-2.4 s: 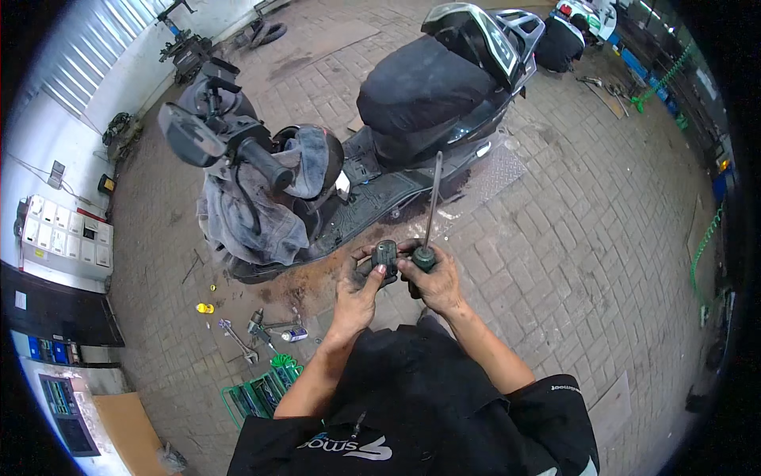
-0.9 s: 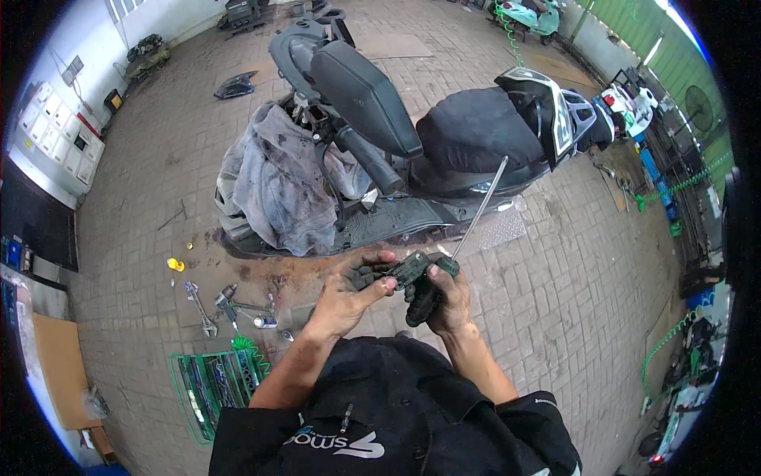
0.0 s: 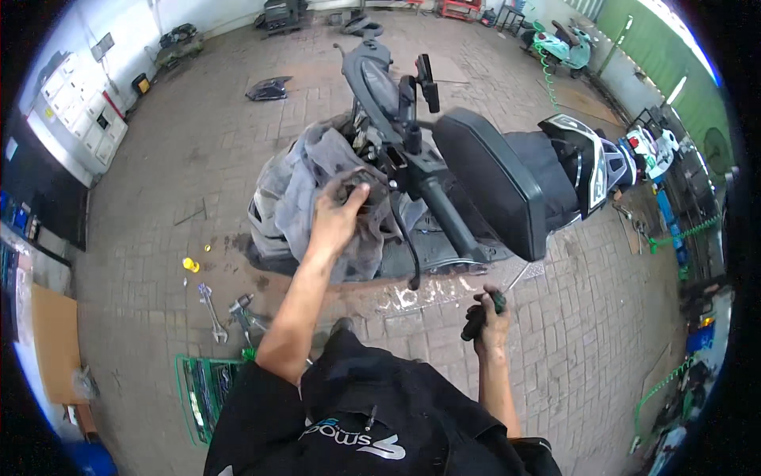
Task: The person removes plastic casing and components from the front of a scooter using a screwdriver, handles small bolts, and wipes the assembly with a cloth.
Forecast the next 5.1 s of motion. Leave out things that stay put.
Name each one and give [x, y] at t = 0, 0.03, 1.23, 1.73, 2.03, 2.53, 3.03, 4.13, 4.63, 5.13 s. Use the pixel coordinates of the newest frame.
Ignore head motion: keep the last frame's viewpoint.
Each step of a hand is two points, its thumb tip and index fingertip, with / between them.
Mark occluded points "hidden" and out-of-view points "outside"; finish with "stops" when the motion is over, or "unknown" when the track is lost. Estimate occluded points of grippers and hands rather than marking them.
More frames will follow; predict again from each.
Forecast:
green and black screwdriver: [498, 299] [496, 301] [462, 334] [463, 340] [463, 341] [464, 338] [466, 338] [471, 338] [493, 295] [503, 252]
small black reservoir cap: [360, 184] [360, 178] [388, 160] [393, 163] [393, 163] [397, 164] stops
left hand: [368, 191]/[366, 184] [364, 178]/[361, 170] [398, 170]/[383, 147] [406, 178]/[386, 152] [408, 177]/[392, 153] [412, 177]/[391, 152] [413, 175]/[395, 154] [415, 168]/[395, 149] [419, 174]/[399, 152] [412, 178]/[399, 147]
right hand: [484, 297]/[484, 290] [482, 297]/[483, 290] [451, 327]/[452, 326] [452, 335]/[453, 333] [453, 334]/[454, 334] [455, 332]/[455, 331] [456, 331]/[456, 330] [459, 332]/[460, 330] [485, 285]/[487, 281] [487, 241]/[499, 234]

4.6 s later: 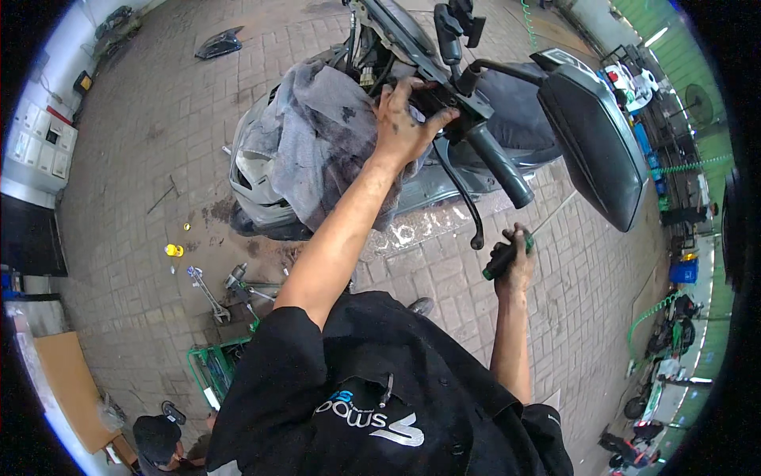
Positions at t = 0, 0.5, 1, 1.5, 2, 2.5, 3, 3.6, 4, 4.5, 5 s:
green and black screwdriver: [527, 238] [545, 199] [546, 198] [546, 199] [546, 200] [545, 201] [542, 200] stops
right hand: [521, 230]/[516, 224] [533, 189]/[536, 179] [533, 188]/[536, 180] [534, 188]/[535, 180] [536, 188]/[535, 181] [536, 188]/[534, 182] [530, 189]/[530, 183] stops

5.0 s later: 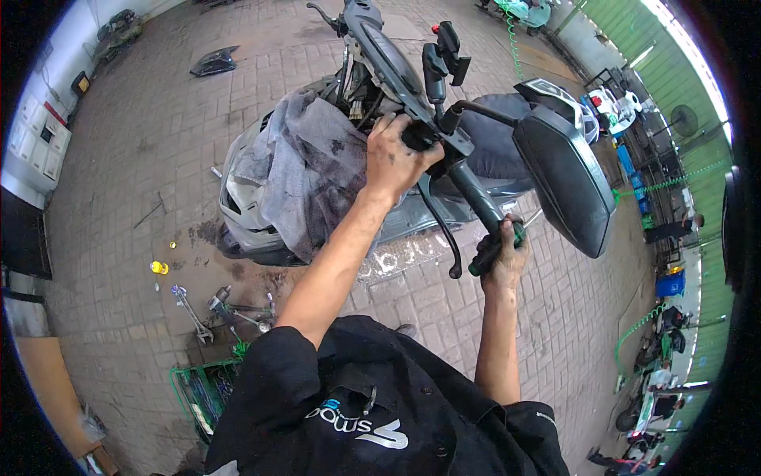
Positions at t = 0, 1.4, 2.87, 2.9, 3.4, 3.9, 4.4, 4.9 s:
green and black screwdriver: [516, 232] [511, 234] [453, 248] [444, 225] [436, 157] [437, 159] [434, 202] [398, 220]
small black reservoir cap: [419, 137] [410, 136] [346, 176] [348, 176] [359, 182] [369, 190] [381, 194] [353, 212]
left hand: [439, 147]/[417, 123] [427, 146]/[410, 124] [331, 172]/[349, 174] [331, 173]/[350, 174] [338, 181]/[359, 181] [349, 185]/[371, 187] [351, 190]/[378, 189] [358, 216]/[361, 203]
right hand: [505, 219]/[506, 216] [501, 220]/[501, 220] [452, 250]/[449, 232] [447, 232]/[442, 210] [446, 160]/[442, 148] [449, 163]/[449, 150] [407, 204]/[409, 213] [375, 222]/[379, 229]

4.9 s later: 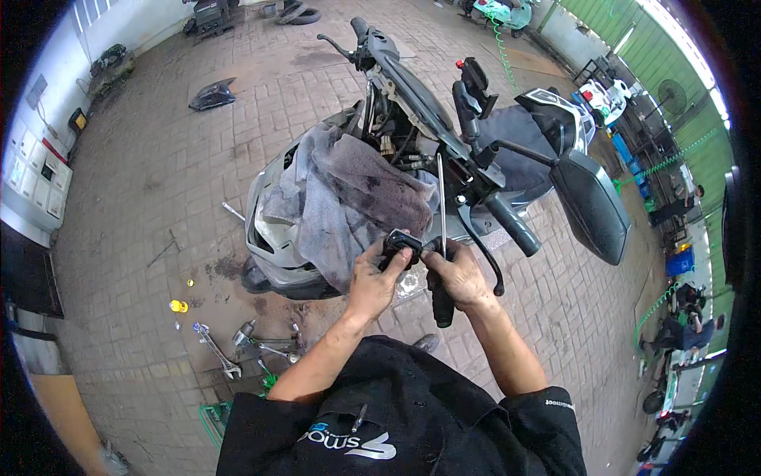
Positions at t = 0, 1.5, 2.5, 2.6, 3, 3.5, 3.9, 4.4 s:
green and black screwdriver: [444, 250] [468, 261] [470, 203] [469, 200] [485, 189] [486, 185] [486, 180] [488, 177]
small black reservoir cap: [402, 246] [404, 207] [434, 167] [428, 165] [433, 183] [456, 182] [447, 178] [450, 175]
left hand: [408, 251]/[407, 237] [415, 219]/[412, 202] [448, 157]/[447, 163] [440, 157]/[440, 162] [443, 176]/[436, 173] [457, 175]/[466, 173] [464, 172]/[465, 168] [467, 171]/[460, 166]
right hand: [424, 254]/[426, 260] [443, 263]/[447, 247] [472, 205]/[471, 189] [472, 205]/[472, 185] [483, 194]/[484, 177] [485, 192]/[485, 174] [482, 185]/[481, 167] [482, 181]/[485, 169]

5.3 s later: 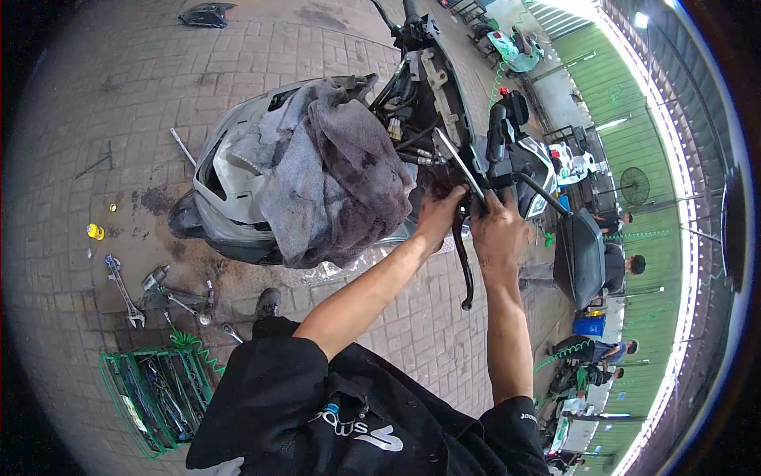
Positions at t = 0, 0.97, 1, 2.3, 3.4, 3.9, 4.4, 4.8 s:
green and black screwdriver: [483, 199] [479, 300] [482, 299] [470, 273] [466, 265] [473, 289] [487, 289] [497, 297]
small black reservoir cap: [442, 182] [453, 191] [457, 189] stops
left hand: [461, 183]/[456, 179] [455, 211]/[442, 163] [458, 212]/[447, 164] [473, 204]/[465, 164] [474, 204]/[467, 167] [478, 204]/[464, 165] stops
right hand: [477, 203]/[483, 193] [478, 313]/[489, 266] [478, 313]/[489, 266] [475, 272]/[474, 236] [474, 260]/[471, 228] [478, 297]/[479, 254] [489, 295]/[497, 253] [494, 312]/[503, 273]

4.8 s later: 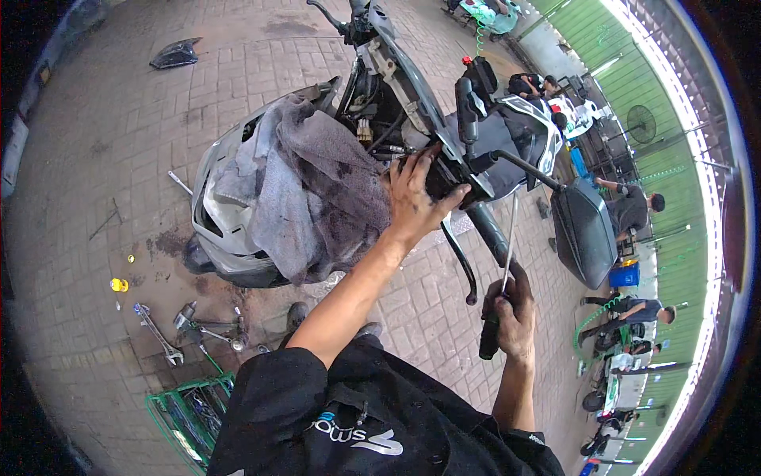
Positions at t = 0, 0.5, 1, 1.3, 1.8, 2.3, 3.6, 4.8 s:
green and black screwdriver: [503, 286] [516, 276] [512, 268] [514, 267] [513, 266] [505, 266] [471, 197] [474, 196]
small black reservoir cap: [444, 178] [437, 179] [437, 179] [443, 179] [443, 179] [410, 180] [420, 156] [428, 152]
left hand: [464, 191]/[437, 150] [457, 191]/[433, 155] [457, 195]/[432, 157] [464, 196]/[435, 147] [458, 190]/[440, 160] [429, 189]/[411, 163] [440, 171]/[424, 151] [444, 160]/[426, 145]
right hand: [501, 303]/[506, 259] [500, 269]/[514, 250] [497, 255]/[505, 245] [499, 254]/[506, 245] [498, 252]/[505, 245] [490, 256]/[499, 246] [463, 196]/[468, 180] [465, 194]/[467, 180]

